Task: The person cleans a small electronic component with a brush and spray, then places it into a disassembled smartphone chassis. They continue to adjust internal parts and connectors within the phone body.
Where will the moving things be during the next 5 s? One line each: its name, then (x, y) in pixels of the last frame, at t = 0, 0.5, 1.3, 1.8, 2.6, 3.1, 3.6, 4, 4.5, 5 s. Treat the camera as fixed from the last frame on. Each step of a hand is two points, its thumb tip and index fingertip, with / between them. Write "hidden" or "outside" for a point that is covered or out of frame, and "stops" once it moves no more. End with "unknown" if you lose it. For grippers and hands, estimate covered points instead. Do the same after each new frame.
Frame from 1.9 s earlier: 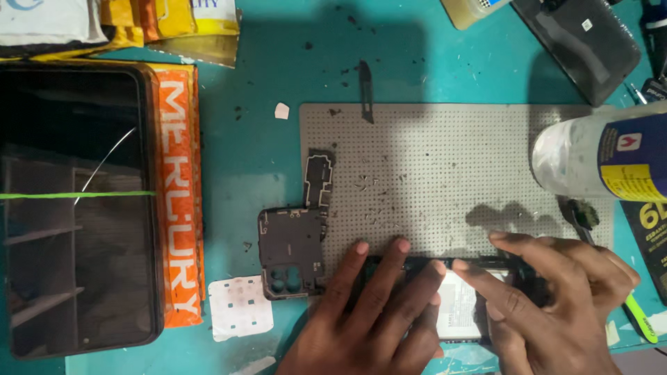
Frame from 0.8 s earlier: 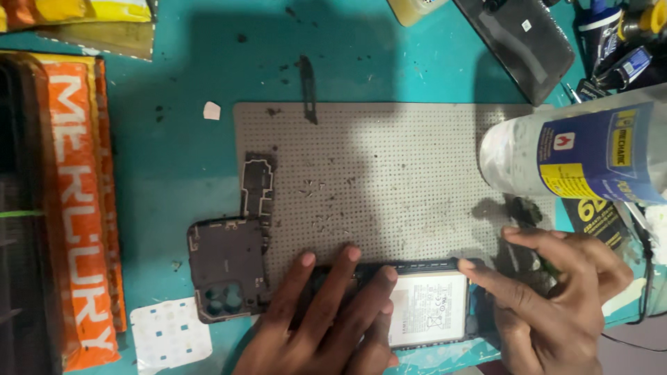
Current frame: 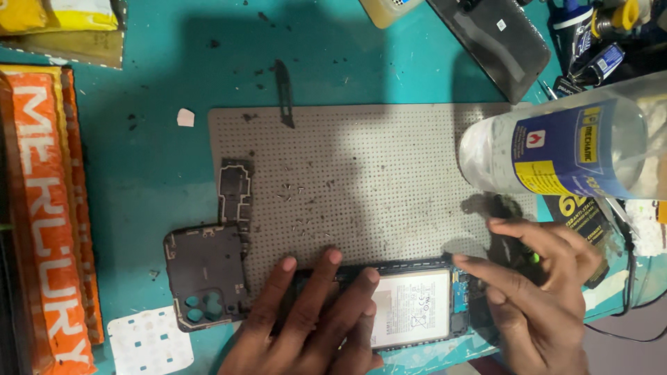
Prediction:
left hand: (382, 365)/(357, 315) (379, 363)/(356, 316) (382, 362)/(356, 320) (388, 368)/(352, 321) (455, 353)/(445, 287) (460, 337)/(459, 293) (461, 335)/(432, 280) (451, 328)/(426, 276) (448, 324)/(430, 281) (445, 345)/(424, 281)
right hand: (489, 288)/(466, 259) (484, 290)/(454, 263) (484, 293)/(454, 264) (481, 310)/(450, 274) (493, 312)/(478, 284) (491, 308)/(465, 277) (490, 302)/(472, 288) (499, 284)/(475, 276) (493, 347)/(484, 309) (511, 301)/(502, 285)

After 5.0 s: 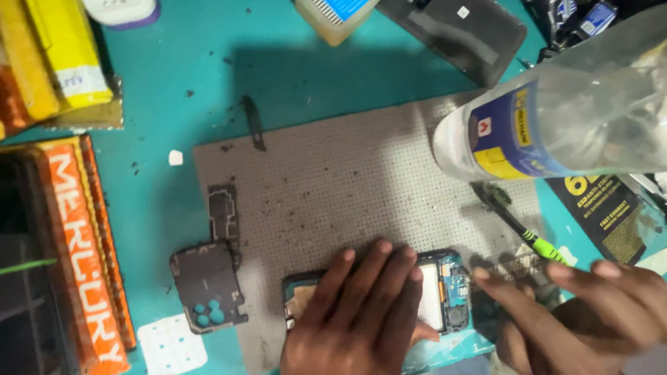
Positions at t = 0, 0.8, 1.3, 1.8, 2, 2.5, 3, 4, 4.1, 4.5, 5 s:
left hand: (433, 341)/(408, 280) (387, 349)/(374, 314) outside/(302, 348) outside/(284, 347) outside/(284, 344) (291, 374)/(289, 346) (289, 373)/(287, 338) outside/(283, 334) outside/(282, 335) (287, 371)/(284, 334) outside/(292, 357)
right hand: (498, 295)/(482, 280) (483, 295)/(459, 278) (397, 366)/(383, 320) (385, 366)/(369, 335) (372, 349)/(352, 331) (364, 350)/(352, 322) (362, 343)/(359, 313) (342, 347)/(345, 316) (341, 345)/(340, 315) (342, 350)/(340, 328) (385, 332)/(337, 322)

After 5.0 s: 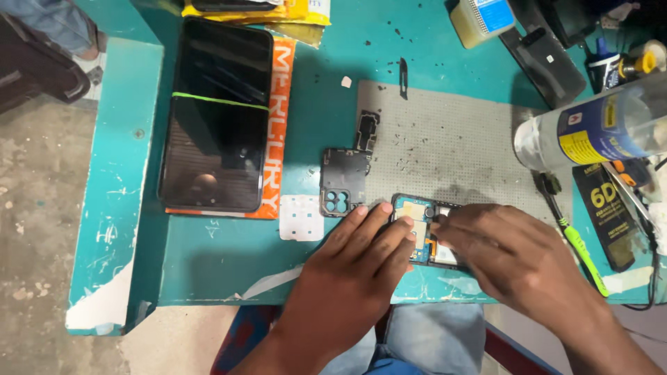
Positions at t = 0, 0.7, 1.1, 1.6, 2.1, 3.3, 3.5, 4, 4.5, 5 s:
left hand: (406, 270)/(407, 240) (397, 263)/(406, 231) (400, 272)/(406, 241) (397, 271)/(407, 238) (399, 264)/(406, 235) (417, 272)/(412, 242) (409, 269)/(409, 244) (411, 271)/(413, 243) (421, 280)/(423, 249) (454, 307)/(468, 275)
right hand: (466, 254)/(441, 228) (448, 256)/(434, 227) (448, 260)/(440, 234) (445, 259)/(435, 243) (444, 268)/(430, 242) (420, 278)/(428, 245) (427, 276)/(436, 255) (431, 286)/(450, 254) (505, 305)/(524, 255) (497, 305)/(520, 263)

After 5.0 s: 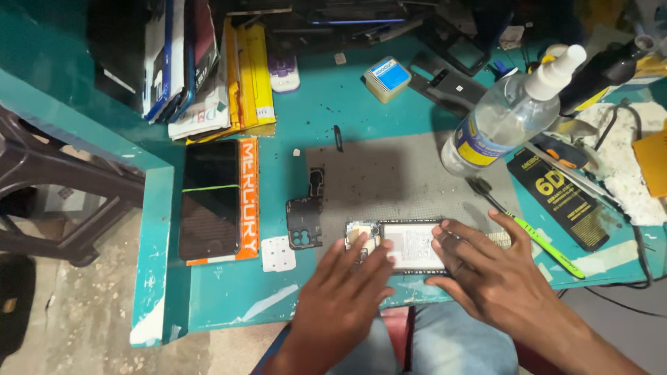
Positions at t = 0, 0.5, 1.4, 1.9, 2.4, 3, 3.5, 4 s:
green and black toothbrush: (523, 226) (523, 226) (523, 226) (543, 230) (573, 212) stops
left hand: (389, 292)/(387, 263) (405, 286)/(399, 263) (402, 275)/(396, 251) (408, 270)/(409, 252) (454, 247)/(445, 221) (443, 246)/(439, 224) (446, 248)/(440, 227) (449, 246)/(446, 222)
right hand: (433, 284)/(436, 245) (448, 289)/(439, 250) (475, 275)/(486, 227) (508, 228)/(516, 210) (478, 243)/(469, 232) (471, 223)/(454, 224) (466, 215)/(452, 220) (526, 191)/(521, 180)

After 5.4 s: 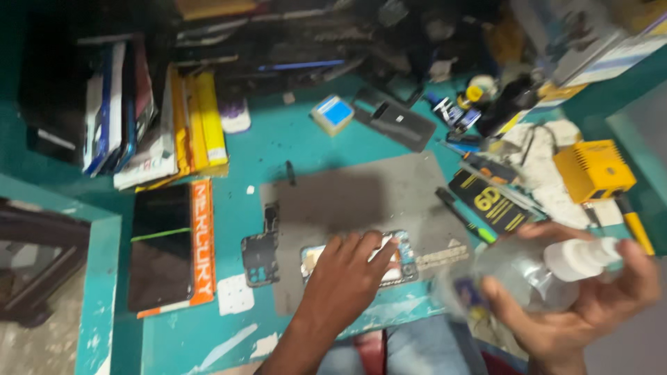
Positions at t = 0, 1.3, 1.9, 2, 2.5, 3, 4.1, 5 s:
clear spray bottle with blue and yellow label: (523, 276) (528, 231) (439, 138) (435, 141) stops
silver metal tweezers: (500, 185) (500, 185) (500, 185) (500, 185) (500, 185) (504, 178) (455, 234) (457, 240)
left hand: (379, 265)/(390, 241) (397, 266)/(396, 238) (402, 265)/(397, 237) (404, 267)/(398, 238) (401, 270)/(395, 237) (404, 272)/(400, 241) (387, 276)/(390, 252) (398, 270)/(393, 246)
right hand: (481, 275)/(621, 243) (487, 223)/(579, 207) (401, 147)/(492, 86) (405, 156)/(488, 82) (456, 224)/(457, 216) (520, 198)/(529, 191) (440, 253)/(453, 251) (439, 251)/(447, 248)

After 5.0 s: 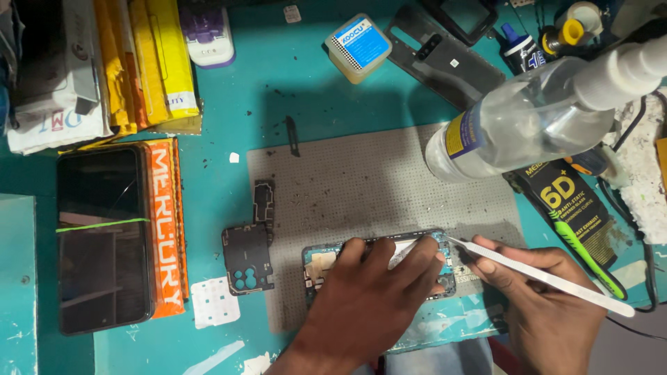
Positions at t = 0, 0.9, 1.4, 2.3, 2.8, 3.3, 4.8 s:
silver metal tweezers: (540, 275) (547, 284) (512, 204) (504, 191) (504, 191) (504, 191) hidden
small blue circuit board: (444, 251) (444, 251) (444, 251) (444, 251) (444, 251) (445, 248) (406, 295)
left hand: (437, 294)/(431, 259) (438, 296)/(434, 257) (443, 300)/(443, 265) (420, 282)/(420, 259) (420, 288)/(421, 258) (420, 292)/(419, 259) (416, 330)/(427, 300)
right hand: (486, 261)/(498, 258) (490, 266)/(503, 260) (525, 239)/(537, 235) (448, 250)/(452, 231) (447, 248)/(451, 231) (451, 235)/(454, 218) (580, 209)/outside

